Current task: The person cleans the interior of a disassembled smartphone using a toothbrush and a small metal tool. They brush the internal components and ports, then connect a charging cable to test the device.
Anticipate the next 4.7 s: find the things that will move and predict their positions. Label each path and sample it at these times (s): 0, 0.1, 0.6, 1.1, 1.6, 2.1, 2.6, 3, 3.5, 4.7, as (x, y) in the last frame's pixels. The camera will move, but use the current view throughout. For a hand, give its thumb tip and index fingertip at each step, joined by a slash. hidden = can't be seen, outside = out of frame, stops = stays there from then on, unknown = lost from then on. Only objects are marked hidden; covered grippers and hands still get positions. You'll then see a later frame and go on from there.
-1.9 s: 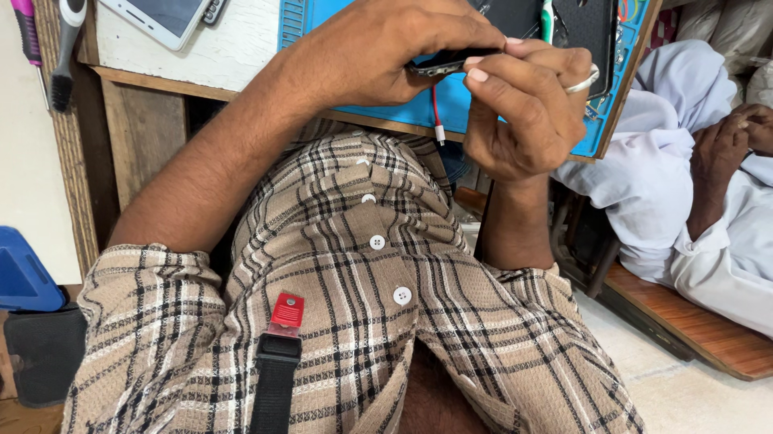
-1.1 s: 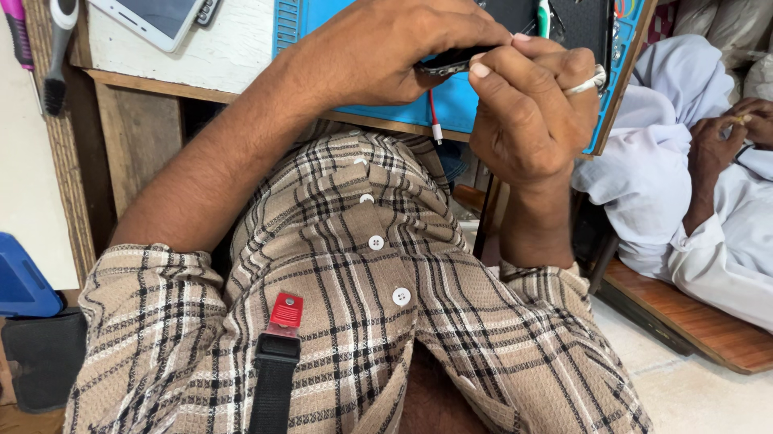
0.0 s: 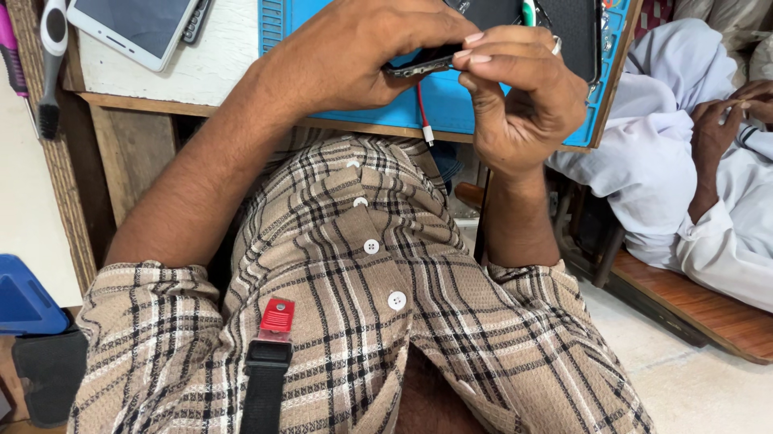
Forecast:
right hand: (459, 66)/(477, 61) (460, 66)/(475, 63) (441, 64)/(458, 68) (487, 54)/(465, 55) (489, 49)/(509, 39) (471, 58)/(486, 54) (457, 51)/(467, 60) (459, 63)/(472, 65) (469, 46)/(469, 60) (482, 53)/(500, 52)

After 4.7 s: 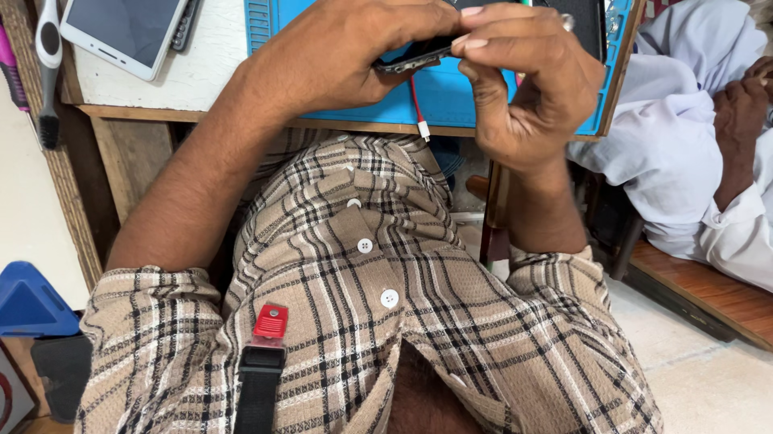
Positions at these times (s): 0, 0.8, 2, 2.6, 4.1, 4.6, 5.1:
left hand: (428, 85)/(457, 27) (414, 81)/(446, 31) (417, 79)/(460, 38) (422, 88)/(453, 42) (420, 78)/(455, 35) (427, 73)/(458, 38) (427, 77)/(461, 40)
right hand: (454, 49)/(472, 47) (434, 66)/(449, 64) (445, 70)/(442, 64) (463, 75)/(483, 69) (440, 65)/(462, 64) (439, 59)/(443, 67) (437, 58)/(453, 76)

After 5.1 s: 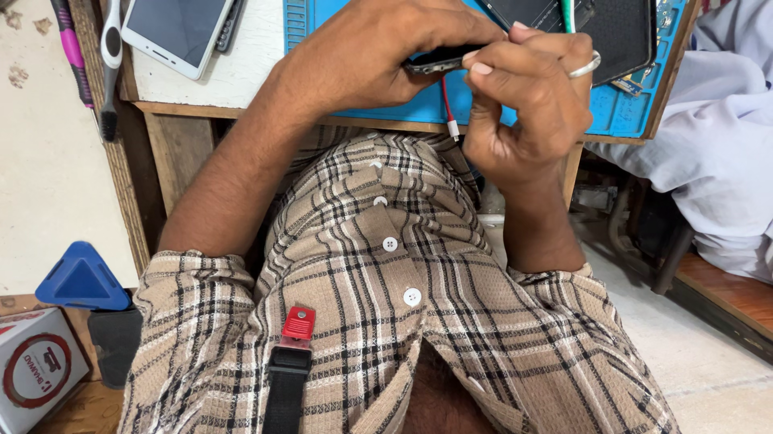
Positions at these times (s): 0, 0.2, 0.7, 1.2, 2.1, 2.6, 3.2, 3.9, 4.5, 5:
left hand: (455, 77)/(491, 40) (451, 81)/(489, 37) (460, 78)/(492, 35) (456, 79)/(492, 31) (459, 75)/(494, 33) (452, 71)/(495, 26) (449, 83)/(478, 36) (448, 75)/(478, 31) (457, 74)/(484, 32) (456, 73)/(495, 27)
right hand: (464, 58)/(480, 77) (462, 67)/(479, 79) (476, 61)/(468, 72) (476, 58)/(470, 68) (495, 47)/(466, 54) (522, 62)/(503, 58) (491, 76)/(520, 67) (474, 63)/(496, 59) (462, 58)/(478, 70) (498, 53)/(471, 52)

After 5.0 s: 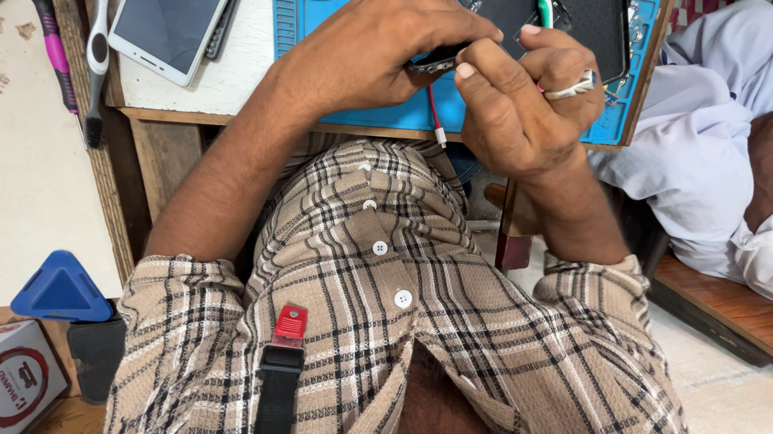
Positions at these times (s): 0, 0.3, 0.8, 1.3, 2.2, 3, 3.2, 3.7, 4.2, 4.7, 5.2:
right hand: (487, 58)/(462, 56) (473, 51)/(464, 53) (482, 55)/(510, 47) (464, 54)/(487, 57) (454, 58)/(483, 61) (446, 57)/(474, 69) (454, 47)/(467, 68) (456, 53)/(461, 64) (462, 56)/(450, 56) (481, 49)/(464, 59) (447, 48)/(462, 41)

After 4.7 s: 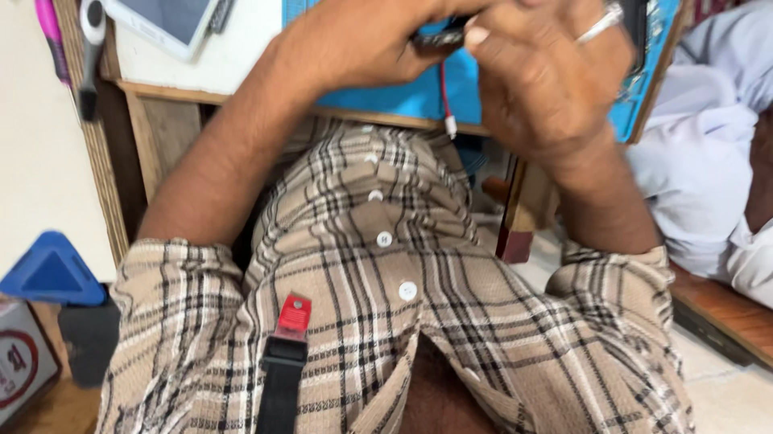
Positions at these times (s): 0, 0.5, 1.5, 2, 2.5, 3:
black smartphone: (449, 25) (447, 22) (444, 33) (461, 30) (446, 40) (445, 41)
right hand: (511, 21)/(494, 30) (477, 17)/(496, 8) (497, 20)/(483, 29) (515, 43)/(527, 29) (493, 50)/(524, 33) (488, 50)/(513, 39)

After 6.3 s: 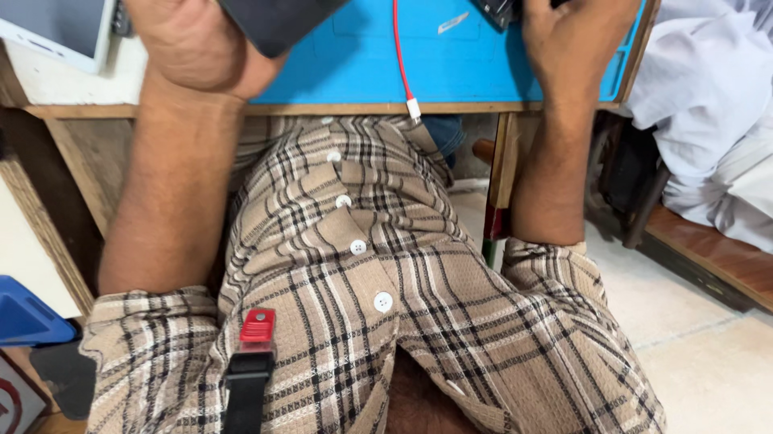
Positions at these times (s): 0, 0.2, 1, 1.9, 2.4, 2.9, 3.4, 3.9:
green and white toothbrush: hidden outside (399, 33) (380, 11) (386, 1) outside (402, 30) (377, 28)

